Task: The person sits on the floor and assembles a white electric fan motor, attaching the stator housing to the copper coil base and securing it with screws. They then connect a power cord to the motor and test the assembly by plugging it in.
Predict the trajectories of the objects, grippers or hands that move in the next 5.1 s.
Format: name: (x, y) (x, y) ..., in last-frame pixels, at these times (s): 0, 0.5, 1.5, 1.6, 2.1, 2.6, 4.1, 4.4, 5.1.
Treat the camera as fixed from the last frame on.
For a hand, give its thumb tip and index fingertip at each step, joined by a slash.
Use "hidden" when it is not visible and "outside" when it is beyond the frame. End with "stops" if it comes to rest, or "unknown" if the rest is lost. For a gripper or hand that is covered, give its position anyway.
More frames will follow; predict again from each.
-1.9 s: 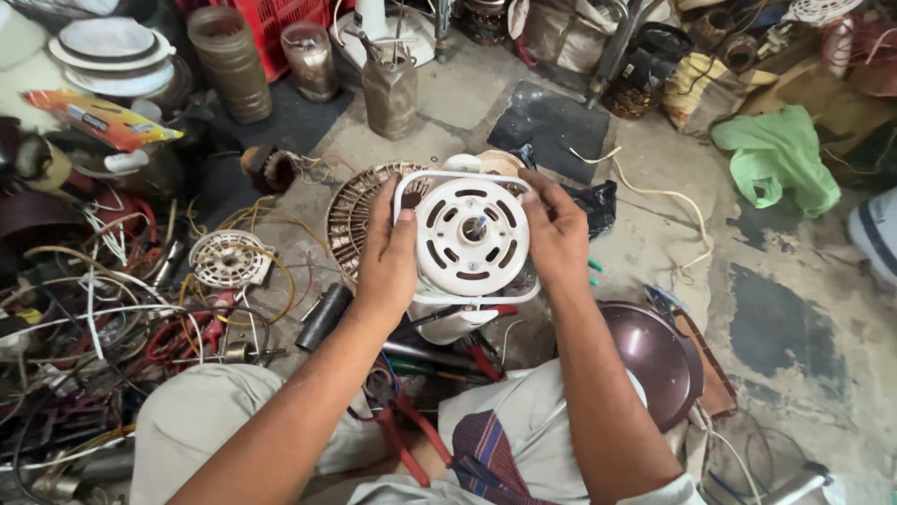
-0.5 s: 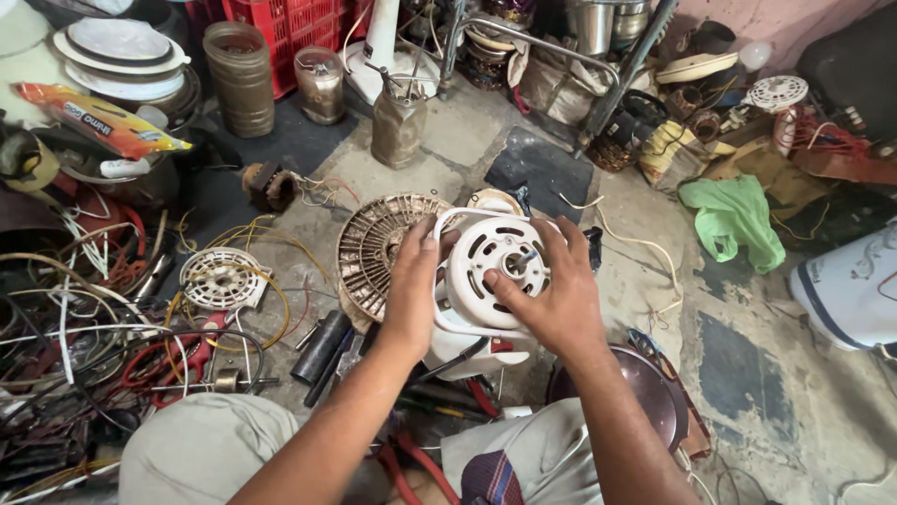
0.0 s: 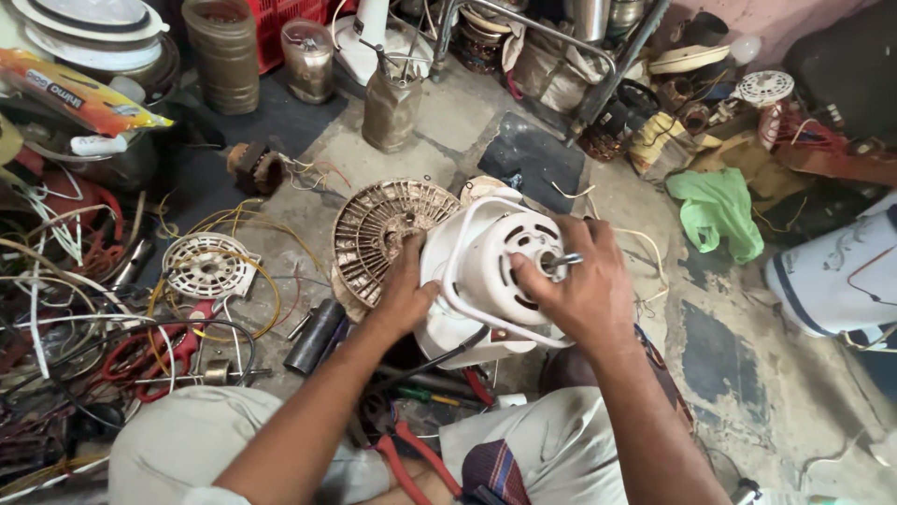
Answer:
white fan motor with bracket and stand: (502, 275) (503, 272) (480, 276) (479, 274) (482, 280) (491, 278) (462, 263) (454, 269) (440, 242)
black sleeved motor cord: (457, 351) (457, 351) (460, 340) (452, 330) (467, 348) (451, 311) (417, 222) (423, 295) (389, 268)
left hand: (438, 283)/(421, 231) (442, 301)/(444, 260) (451, 353)/(447, 325) (428, 334)/(431, 313) (461, 372)/(447, 338) (418, 314)/(418, 299) (409, 293)/(397, 217) (405, 299)/(390, 220) (384, 317)/(360, 256)
right hand: (516, 259)/(556, 220) (536, 246)/(573, 222) (483, 250)/(530, 209) (484, 251)/(530, 209) (484, 270)/(520, 210) (503, 274)/(518, 206) (476, 252)/(525, 209) (477, 272)/(489, 199) (450, 211)/(456, 163)

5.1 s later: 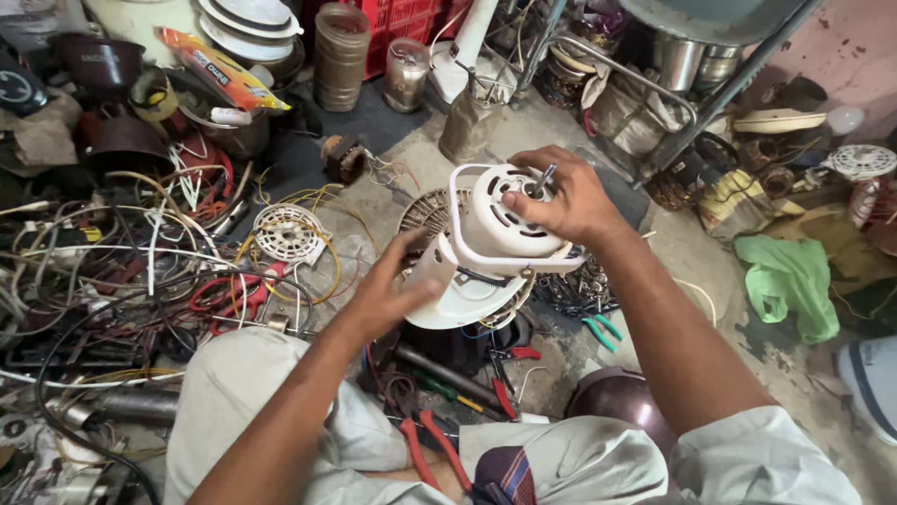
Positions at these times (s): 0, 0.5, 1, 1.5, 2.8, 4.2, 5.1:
white fan motor with bracket and stand: (493, 230) (497, 231) (500, 230) (502, 229) (495, 214) (504, 209) (489, 192)
black sleeved motor cord: (443, 250) (425, 230) (446, 213) hidden (503, 289) stops
left hand: (433, 288)/(421, 234) (396, 241)/(408, 222) (416, 184)/(442, 177) (493, 381)/(489, 364) (456, 168)/(440, 164) (445, 161)/(453, 175) (432, 148)/(425, 161)
right hand: (508, 201)/(518, 165) (510, 207)/(517, 167) (514, 205)/(519, 165) (520, 214)/(519, 166) (501, 182)/(512, 160) (583, 177)/(548, 170) (567, 165)/(538, 168)

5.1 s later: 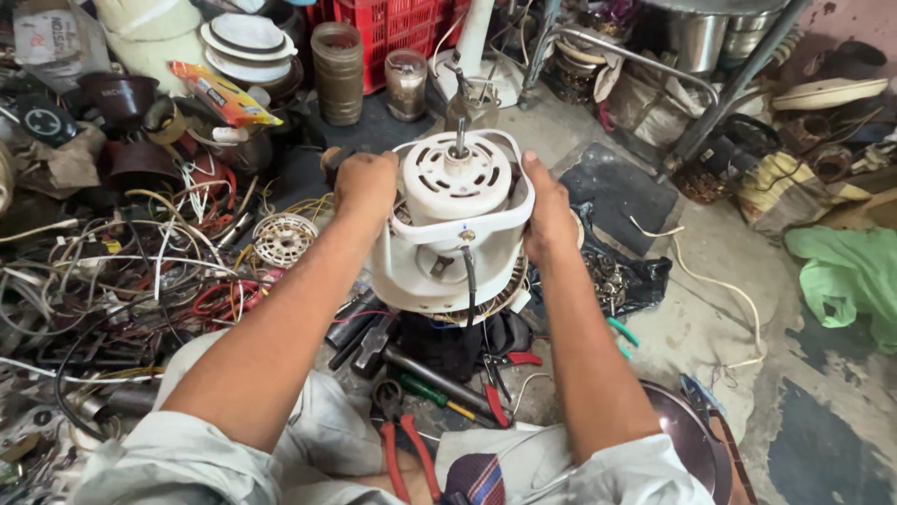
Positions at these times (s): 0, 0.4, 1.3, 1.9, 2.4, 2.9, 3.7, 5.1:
white fan motor with bracket and stand: (457, 194) (452, 203) (459, 207) (459, 218) (465, 218) (464, 218) (442, 217) (448, 213)
left hand: (394, 156)/(393, 169) (393, 149)/(385, 164) (400, 149)/(404, 132) (409, 153)/(414, 144) (413, 157)/(419, 149) (401, 176)/(407, 166) (392, 170)/(399, 169) (406, 174)/(404, 166)
right hand: (532, 158)/(506, 165) (521, 169)/(501, 173) (547, 173)/(514, 160) (518, 173)/(508, 165) (516, 169)/(506, 154) (511, 163)/(506, 150) (460, 158)/(463, 155) (451, 154)/(473, 145)

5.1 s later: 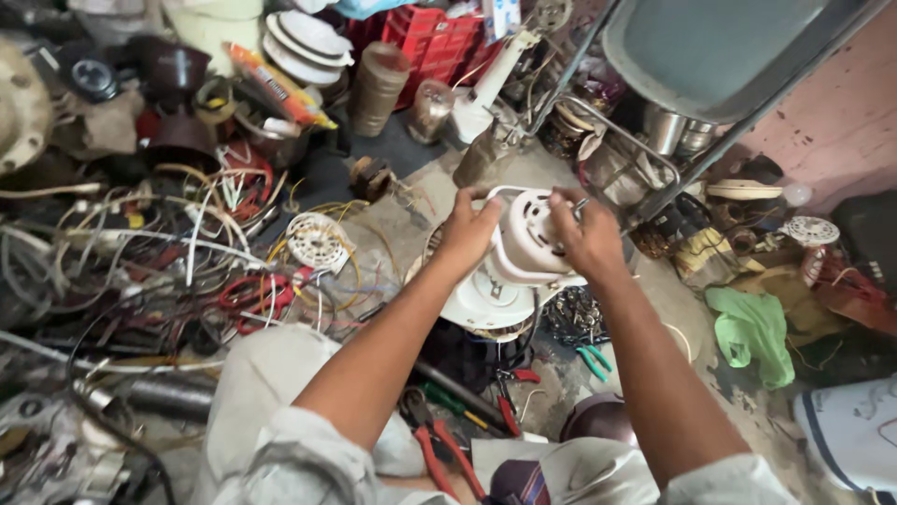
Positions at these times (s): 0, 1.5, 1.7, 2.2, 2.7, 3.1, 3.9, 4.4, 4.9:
white fan motor with bracket and stand: (527, 244) (551, 225) (511, 214) (506, 199) (500, 198) (499, 193) (496, 206) (508, 211) (490, 213)
black sleeved motor cord: (535, 309) (535, 309) (535, 309) (529, 254) (527, 255) (537, 254) (557, 259) (584, 265) (561, 266)
left hand: (494, 203)/(483, 195) (573, 202)/(542, 170) (559, 167)/(531, 161) (509, 137)/(487, 153) (518, 137)/(490, 156) (506, 135)/(482, 157) (506, 140)/(483, 154) (519, 147)/(490, 160) (517, 151)/(487, 159)
right hand: (557, 198)/(562, 192) (564, 295)/(561, 277) (525, 303)/(524, 294) (529, 284)/(510, 270) (513, 276)/(491, 266) (512, 277)/(489, 268) (515, 291)/(495, 276) (519, 287)/(499, 274) (476, 322)/(483, 328)

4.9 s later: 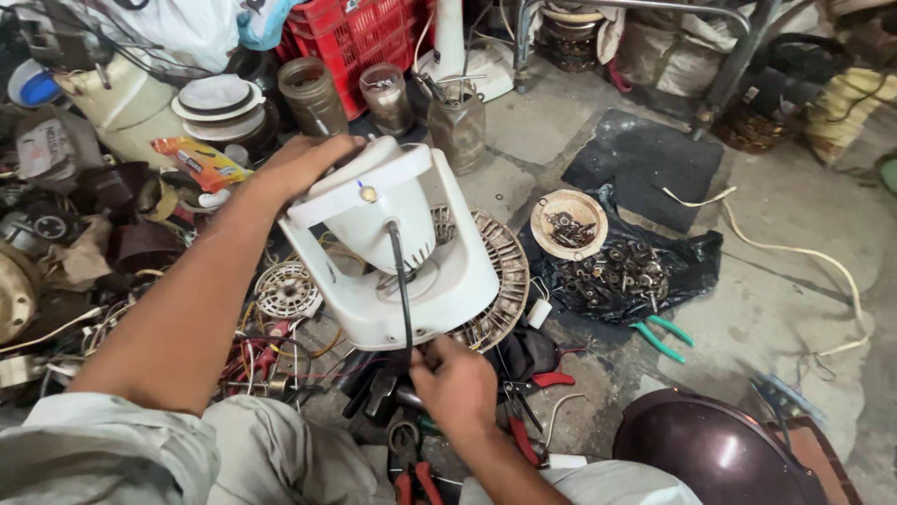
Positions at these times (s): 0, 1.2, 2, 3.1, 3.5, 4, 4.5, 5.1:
white fan motor with bracket and stand: (384, 222) (393, 220) (387, 220) (391, 224) (404, 231) (394, 238) (415, 251) (418, 259)
black sleeved motor cord: (402, 288) (425, 326) stops
left hand: (357, 140)/(357, 159) (365, 143)/(364, 158) (350, 149)/(337, 157) (359, 162)/(344, 159) (381, 172)/(361, 157) (371, 188)/(346, 184) (415, 220)/(387, 167) (408, 219)/(382, 167)
right hand: (411, 358)/(430, 358) (410, 342)/(384, 291) (419, 331)/(392, 289) (423, 326)/(410, 297) (421, 339)/(409, 297) (533, 265)/(547, 240) (478, 239)/(489, 185) (487, 229)/(496, 202)

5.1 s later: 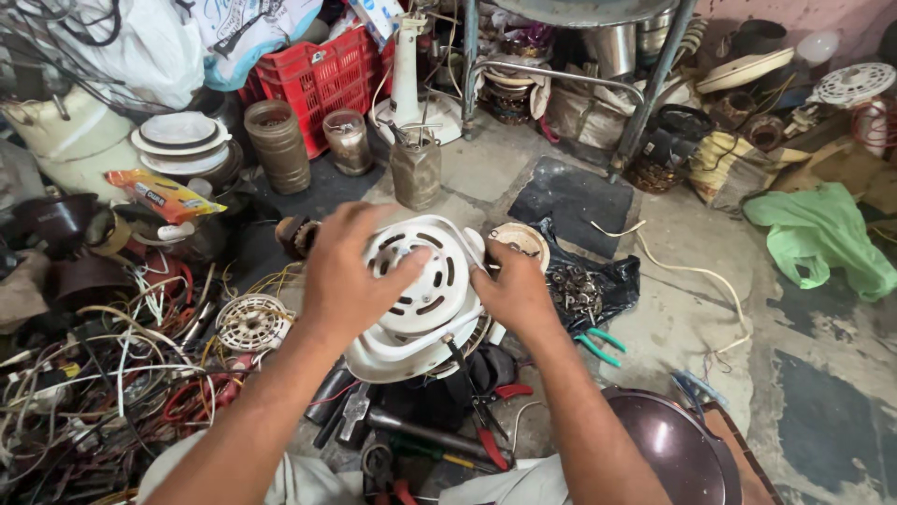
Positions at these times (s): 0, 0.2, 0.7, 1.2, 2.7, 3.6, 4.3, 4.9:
white fan motor with bracket and stand: (418, 292) (405, 291) (408, 287) (406, 276) (419, 272) (421, 278) (412, 277) (407, 278)
left hand: (423, 257)/(398, 212) (343, 269)/(316, 247) (339, 272)/(345, 253) (332, 254)/(339, 242) (348, 247)/(358, 229) (350, 243)/(362, 239) (344, 241)/(376, 247) (341, 240)/(367, 248)
right hand: (472, 267)/(477, 244) (469, 264)/(473, 249) (473, 260)/(473, 245) (470, 229)/(463, 224) (468, 240)/(459, 215) (456, 223)/(442, 206) (435, 234)/(434, 218) (432, 232)/(432, 219)

